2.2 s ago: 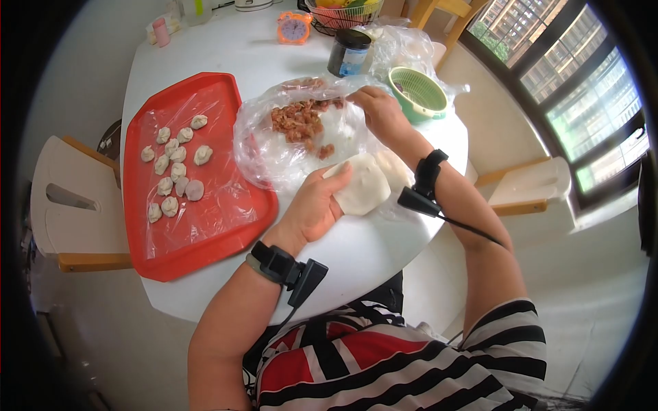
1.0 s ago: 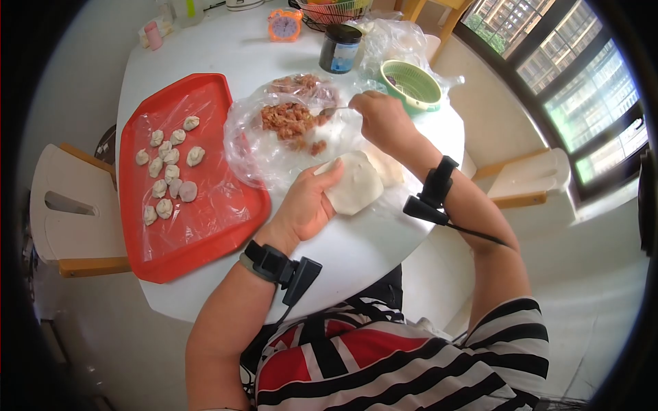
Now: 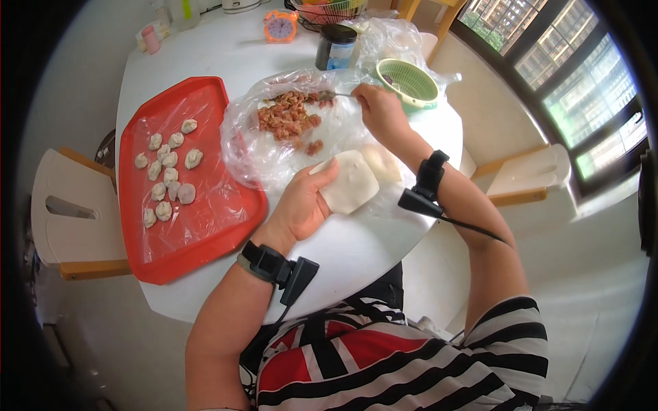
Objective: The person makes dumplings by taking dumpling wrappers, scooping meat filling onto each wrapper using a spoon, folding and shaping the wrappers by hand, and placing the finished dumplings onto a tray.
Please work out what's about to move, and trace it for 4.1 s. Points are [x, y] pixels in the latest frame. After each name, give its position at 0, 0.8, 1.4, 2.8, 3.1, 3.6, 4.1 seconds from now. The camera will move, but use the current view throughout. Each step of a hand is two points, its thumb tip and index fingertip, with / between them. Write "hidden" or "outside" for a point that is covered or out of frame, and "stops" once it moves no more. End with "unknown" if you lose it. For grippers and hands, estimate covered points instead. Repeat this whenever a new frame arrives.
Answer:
small metal spoon: [342, 95] [339, 118] [336, 134] [353, 158] [353, 157] [351, 119] [340, 123]
white dumpling wrapper: [349, 182] [348, 182] [350, 185] [326, 167] [326, 167] [329, 173] [344, 188]
left hand: [333, 157]/[352, 159] [332, 156]/[352, 157] [334, 159]/[354, 159] [304, 148]/[330, 143] [302, 147]/[330, 144] [307, 150]/[331, 147] [329, 165]/[351, 165]
right hand: [361, 96]/[356, 91] [361, 114]/[356, 111] [358, 127]/[351, 126] [390, 159]/[382, 157] [392, 161]/[383, 160] [387, 127]/[379, 122] [366, 123]/[357, 117]

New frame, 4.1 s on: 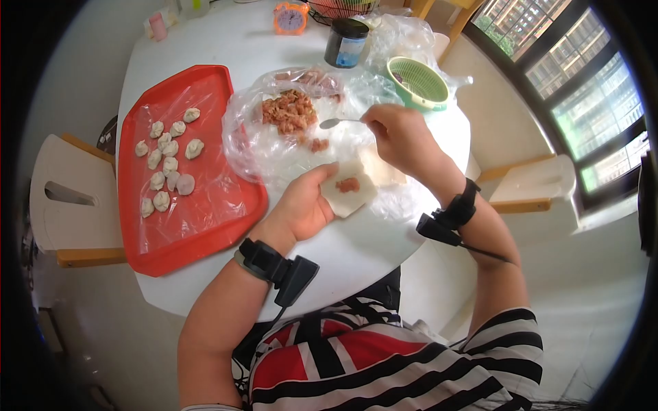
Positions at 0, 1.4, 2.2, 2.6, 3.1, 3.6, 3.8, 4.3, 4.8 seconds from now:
small metal spoon: [347, 120] [336, 59] [345, 92] [343, 88] [351, 105] [357, 151] [361, 154] [374, 128] [383, 134]
white dumpling wrapper: [347, 187] [345, 185] [342, 182] [343, 180] [334, 170] [328, 165] [327, 167] [326, 162] [327, 171]
left hand: [333, 163]/[356, 164] [331, 160]/[355, 164] [327, 155]/[349, 158] [327, 153]/[351, 157] [314, 146]/[339, 147] [306, 139]/[329, 137] [305, 142]/[330, 139] [302, 134]/[329, 130] [304, 137]/[334, 137]
right hand: [375, 121]/[365, 115] [354, 67]/[346, 60] [363, 97]/[357, 90] [367, 95]/[355, 81] [375, 109]/[370, 105] [398, 161]/[384, 153] [401, 166]/[388, 158] [403, 136]/[395, 130] [352, 179]/[352, 163]

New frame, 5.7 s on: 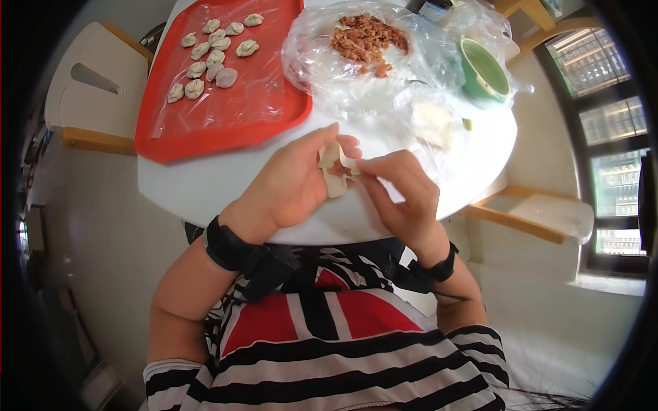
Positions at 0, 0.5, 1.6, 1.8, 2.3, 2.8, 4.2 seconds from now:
white dumpling wrapper: [337, 169] [338, 156] [362, 60] [336, 50] [350, 47] [337, 54] [345, 52]
left hand: [328, 125]/[351, 139] [331, 111]/[354, 129] [357, 50]/[370, 45] [331, 40]/[338, 36] [344, 54]/[343, 45] [341, 58]/[341, 44] [337, 47]/[342, 36]
right hand: [368, 174]/[366, 158] [355, 190]/[344, 177] [378, 52]/[379, 45] [357, 45]/[357, 35] [360, 63]/[362, 50] [356, 52]/[359, 53] [365, 60]/[366, 48]

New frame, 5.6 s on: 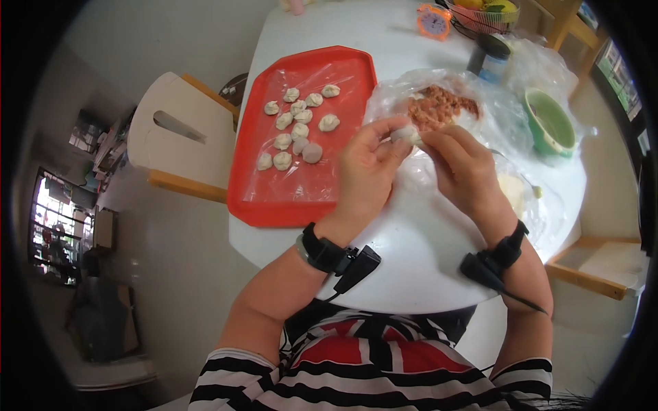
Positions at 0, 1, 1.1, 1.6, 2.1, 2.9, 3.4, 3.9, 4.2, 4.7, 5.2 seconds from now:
white dumpling wrapper: [406, 136] [413, 141] [411, 142] [412, 142] [304, 75] [311, 88] stops
left hand: [406, 140]/[404, 118] [417, 148]/[417, 123] [419, 147]/[416, 121] [411, 137]/[413, 119] [303, 66]/[309, 68] [301, 9]/outside unknown
right hand: [431, 146]/[429, 136] [423, 141]/[431, 156] [421, 142]/[430, 159] [437, 124]/[439, 154] [571, 111]/[545, 120] [564, 98]/[543, 97] unknown

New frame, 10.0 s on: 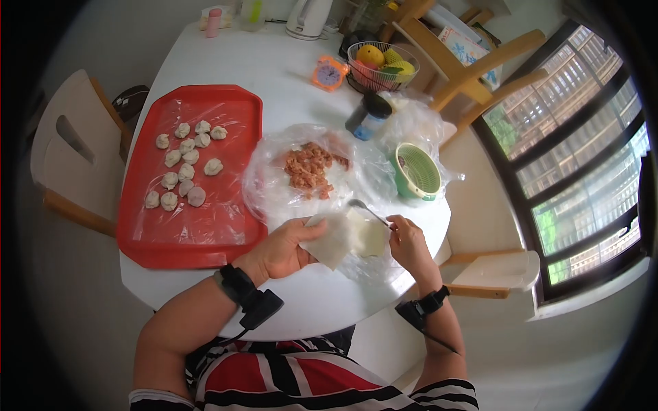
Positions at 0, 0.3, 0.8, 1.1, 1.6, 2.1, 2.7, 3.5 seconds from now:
small metal spoon: [374, 214] [372, 195] [343, 203] [341, 209] [348, 222] [351, 225] [335, 190] [335, 206]
left hand: [324, 218]/[341, 221] [326, 229]/[344, 228] [323, 227]/[339, 225] [320, 227]/[336, 228] [308, 215]/[330, 218] [305, 212]/[329, 214] [307, 211]/[331, 215] [308, 219]/[328, 220]
right hand: [394, 231]/[390, 218] [392, 210]/[389, 199] [362, 204]/[357, 203] [363, 208]/[355, 211] [371, 231]/[367, 224] [381, 242]/[375, 233] [369, 206]/[359, 195] [354, 211]/[350, 210]

